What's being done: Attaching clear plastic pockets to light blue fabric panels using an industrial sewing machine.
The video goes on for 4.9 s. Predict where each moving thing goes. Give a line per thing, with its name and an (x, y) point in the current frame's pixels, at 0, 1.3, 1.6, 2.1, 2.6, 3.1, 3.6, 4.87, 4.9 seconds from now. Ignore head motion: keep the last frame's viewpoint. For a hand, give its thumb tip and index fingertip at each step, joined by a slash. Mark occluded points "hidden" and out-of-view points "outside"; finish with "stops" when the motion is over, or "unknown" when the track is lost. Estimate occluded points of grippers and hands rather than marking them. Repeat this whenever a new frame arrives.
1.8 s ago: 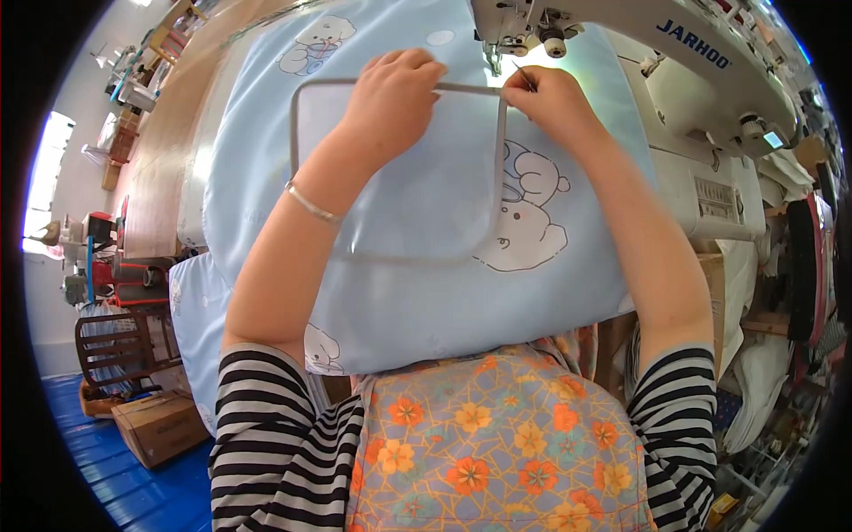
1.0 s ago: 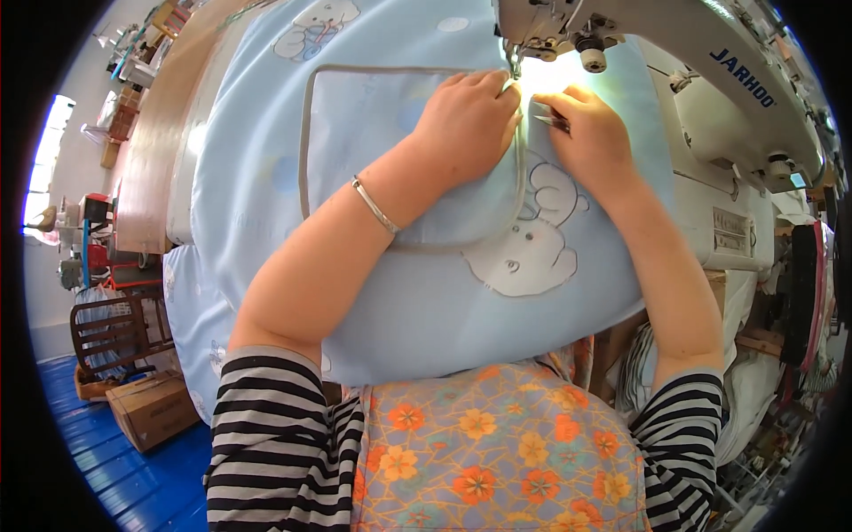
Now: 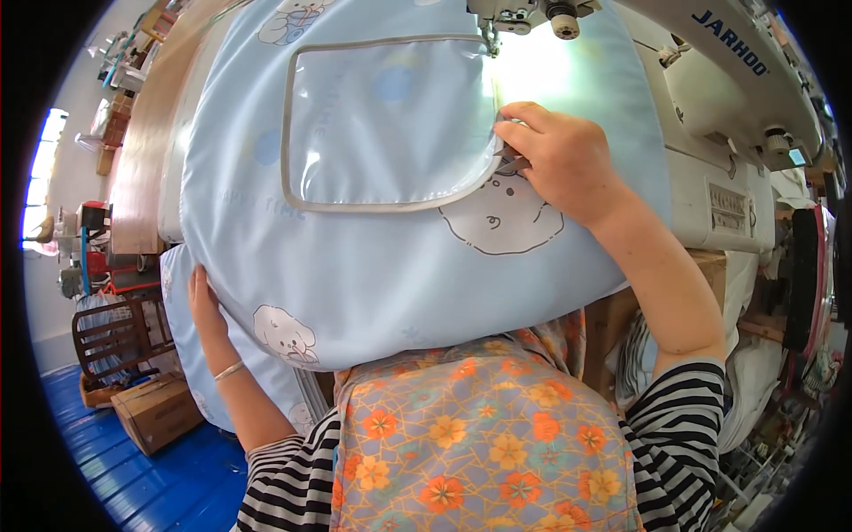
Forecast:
light blue printed fabric panel: (413, 153) (403, 134) (410, 125) (410, 123) (421, 113) (421, 103) (428, 105) (414, 138) (413, 138)
gray-trimmed clear plastic pocket: (389, 124) (392, 88) (396, 87) (388, 88) (391, 82) (392, 69) (392, 58) (369, 79) (367, 80)
small metal thread snips: (513, 160) (521, 172) (523, 186) (644, 292) (661, 286) (575, 337) (589, 344) hidden hidden
left hand: (195, 266)/(194, 261) (405, 127)/(399, 108) (476, 151)/(497, 105) (453, 141)/(498, 115) (454, 140)/(501, 115) (445, 124)/(489, 106) (446, 96)/(482, 82) (462, 88)/(485, 72) (461, 87)/(484, 71)
right hand: (528, 157)/(504, 132) (530, 163)/(507, 139) (535, 180)/(516, 155) (619, 286)/(625, 277) (637, 277)/(645, 267) (590, 299)/(592, 294) (608, 315)/(614, 305) (681, 211)/(703, 187) (674, 227)/(697, 205)

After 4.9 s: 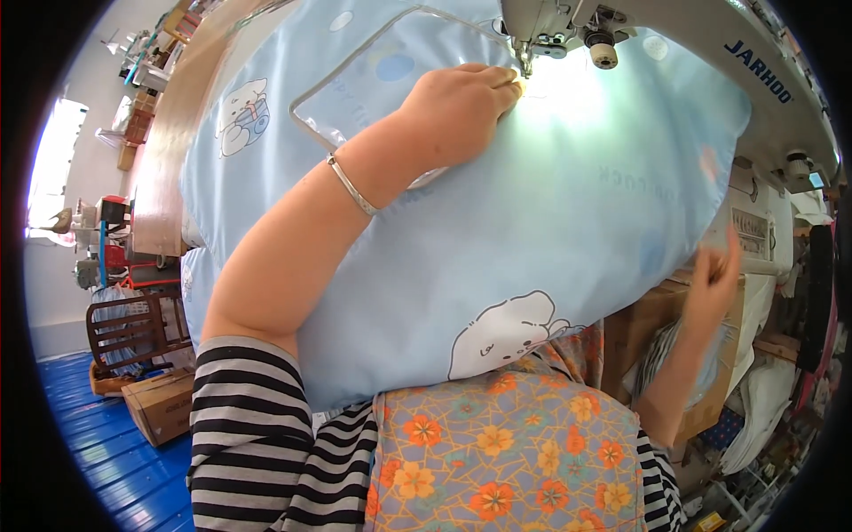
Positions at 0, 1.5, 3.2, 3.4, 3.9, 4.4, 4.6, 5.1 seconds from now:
light blue printed fabric panel: (446, 153) (469, 158) (472, 116) (467, 117) (471, 116) (454, 145) (460, 152) (459, 151)
gray-trimmed clear plastic pocket: (402, 93) (436, 101) (429, 59) (419, 62) (424, 62) (414, 95) (418, 108) (427, 108)
small metal thread snips: hidden (696, 325) (710, 256) (726, 186) (563, 313) (660, 301) (688, 283) (712, 246)
left hand: (497, 105)/(519, 89) (526, 146)/(532, 110) (512, 109)/(519, 90) (511, 106)/(516, 93) (513, 95)/(517, 80) (505, 106)/(521, 88) (511, 117)/(525, 92) (523, 126)/(528, 94)
right hand: (698, 250)/(720, 228) (682, 310)/(709, 284) (690, 242)/(713, 219) (714, 180)/(730, 158) (533, 316)/(545, 305) (631, 303)/(635, 279) (661, 290)/(660, 267) (691, 244)/(687, 222)

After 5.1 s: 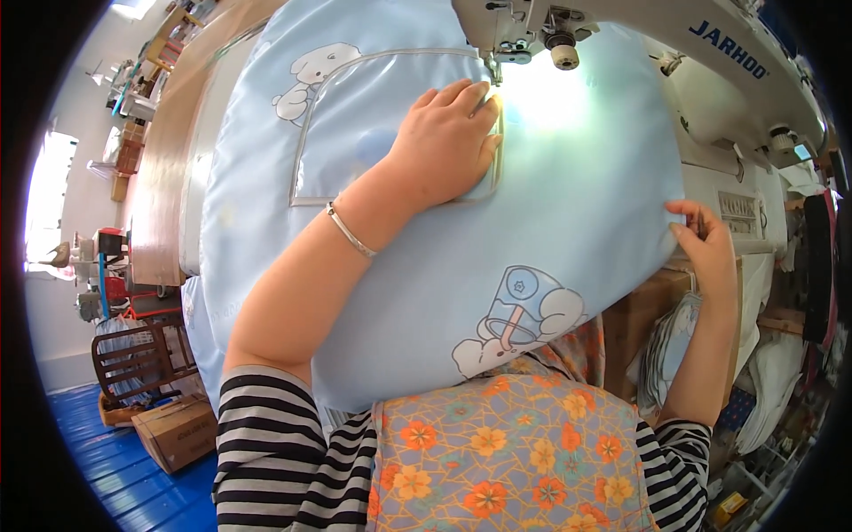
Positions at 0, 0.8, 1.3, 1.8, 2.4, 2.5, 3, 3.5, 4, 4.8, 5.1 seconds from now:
light blue printed fabric panel: (433, 166) (416, 171) (418, 154) (416, 127) (384, 130) (379, 136) (367, 132) (357, 115) (381, 40) hidden hidden
light blue printed fabric panel: (200, 332) (200, 332) (200, 332) (200, 332) (200, 332) (200, 332) (200, 332) (200, 332) (200, 332) (200, 332) (226, 358)
gray-trimmed clear plastic pocket: (397, 128) (392, 121) (396, 102) (394, 69) (393, 58) (393, 58) (393, 58) (393, 58) outside hidden hidden
small metal thread snips: (696, 229) (517, 193) (526, 161) (522, 139) (567, 135) (520, 127) (343, 121) (399, 111) (611, 198) (658, 202) (664, 184)
left hand: (491, 135)/(493, 102) (288, 204)/(297, 186) (302, 186)/(310, 176) (300, 141)/(310, 133) (293, 131)/(301, 116) (285, 144)/(288, 124) (303, 123)/(304, 126) (360, 201)/(356, 171) (424, 147)/(425, 142) (359, 300)/(358, 285) (309, 334)/(291, 324)
right hand: (675, 230)/(669, 208) (525, 185)/(506, 170) (533, 154)/(514, 139) (531, 137)/(508, 111) (560, 121)/(540, 106) (570, 128)/(551, 111) (348, 129)/(342, 112) (397, 123)/(397, 104) (607, 198)/(605, 179) (645, 199)/(641, 174) (653, 183)/(649, 160)

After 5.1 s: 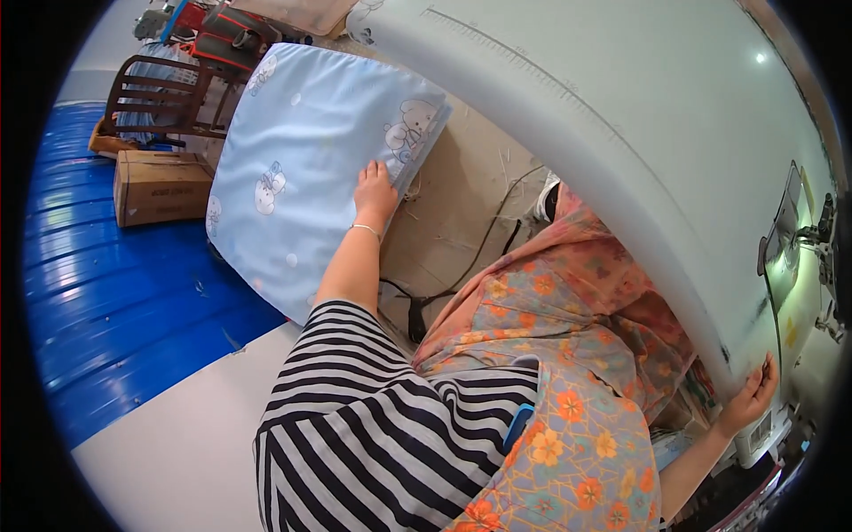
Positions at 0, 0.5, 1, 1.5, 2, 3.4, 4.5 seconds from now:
light blue printed fabric panel: (313, 166) (306, 165) (615, 91) (713, 177) (676, 197) (663, 179) (631, 182)
gray-trimmed clear plastic pocket: hidden hidden hidden (695, 498) (695, 498) (695, 498) (656, 468)
small metal thread snips: (763, 379) (754, 368) (725, 327) (730, 293) hidden (752, 402) (651, 444)
left hand: (391, 184)/(380, 160) (306, 141)/(314, 138) (773, 153)/(769, 139) (760, 229)/(783, 223) (725, 161)/(739, 145) outside (708, 334)/(758, 315)
right hand: (761, 372)/(770, 356) (751, 356)/(760, 346) (732, 324)/(747, 296) (736, 298)/(748, 269) (737, 388)/(745, 367) (752, 398)/(764, 380) (650, 435)/(651, 435)

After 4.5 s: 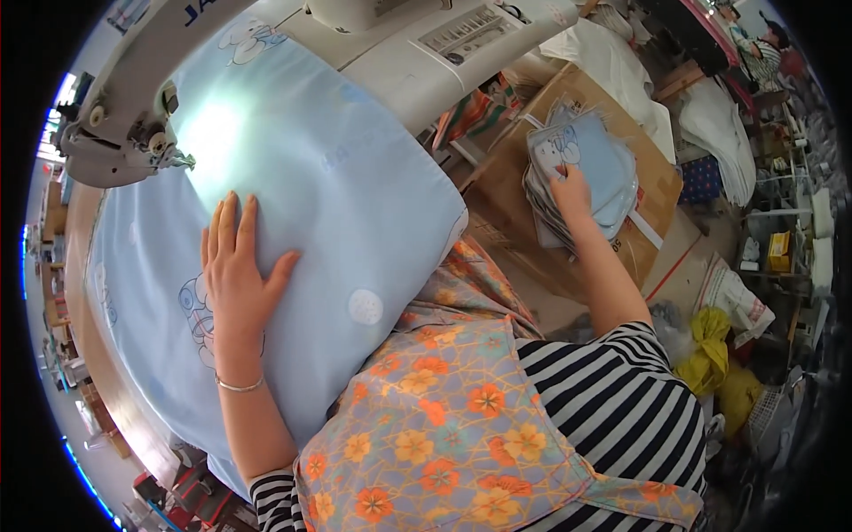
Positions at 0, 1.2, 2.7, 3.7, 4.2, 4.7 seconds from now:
light blue printed fabric panel: (273, 233) (273, 233) (273, 233) (270, 257) (269, 256) (262, 244)
gray-trimmed clear plastic pocket: (583, 166) (196, 366) (187, 388) (174, 295) (164, 296) (154, 295)
small metal thread snips: (562, 170) (285, 295) (244, 203) (231, 161) (259, 206) (247, 198)
left hand: (287, 250)/(250, 197) (221, 213)/(211, 201) (219, 245)/(224, 237) (221, 193)/(207, 175) (217, 191)/(210, 174) (197, 230)/(192, 204)
right hand: (548, 175)/(551, 172) (286, 274)/(253, 268) (238, 232)/(238, 226) (234, 154)/(214, 157) (261, 194)/(233, 201) (254, 186)/(226, 194)

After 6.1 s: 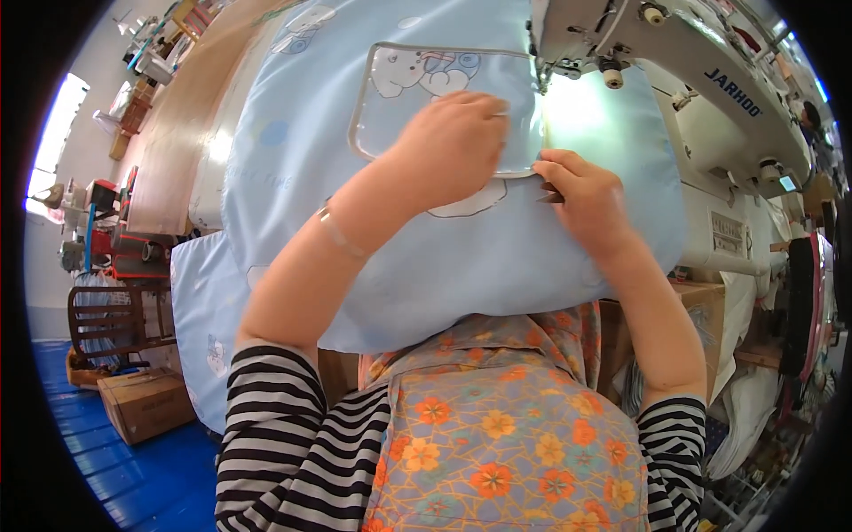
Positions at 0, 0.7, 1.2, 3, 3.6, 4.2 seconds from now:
light blue printed fabric panel: (446, 153) (474, 155) (476, 145) (488, 154) (478, 168) (487, 160)
gray-trimmed clear plastic pocket: (450, 110) (454, 114) (457, 103) (434, 95) (448, 123) (457, 104)
small metal thread snips: (550, 193) (641, 300) (596, 345) (601, 350) (712, 283) (666, 316)
left hand: (475, 141)/(485, 128) (528, 163)/(547, 142) (527, 142)/(544, 129) (519, 114)/(529, 103) (528, 126)/(527, 108) (534, 153)/(537, 117)
right hand: (560, 189)/(543, 167) (633, 293)/(636, 284) (610, 309)/(608, 310) (577, 344)/(587, 336) (693, 274)/(695, 257) (659, 309)/(660, 302)

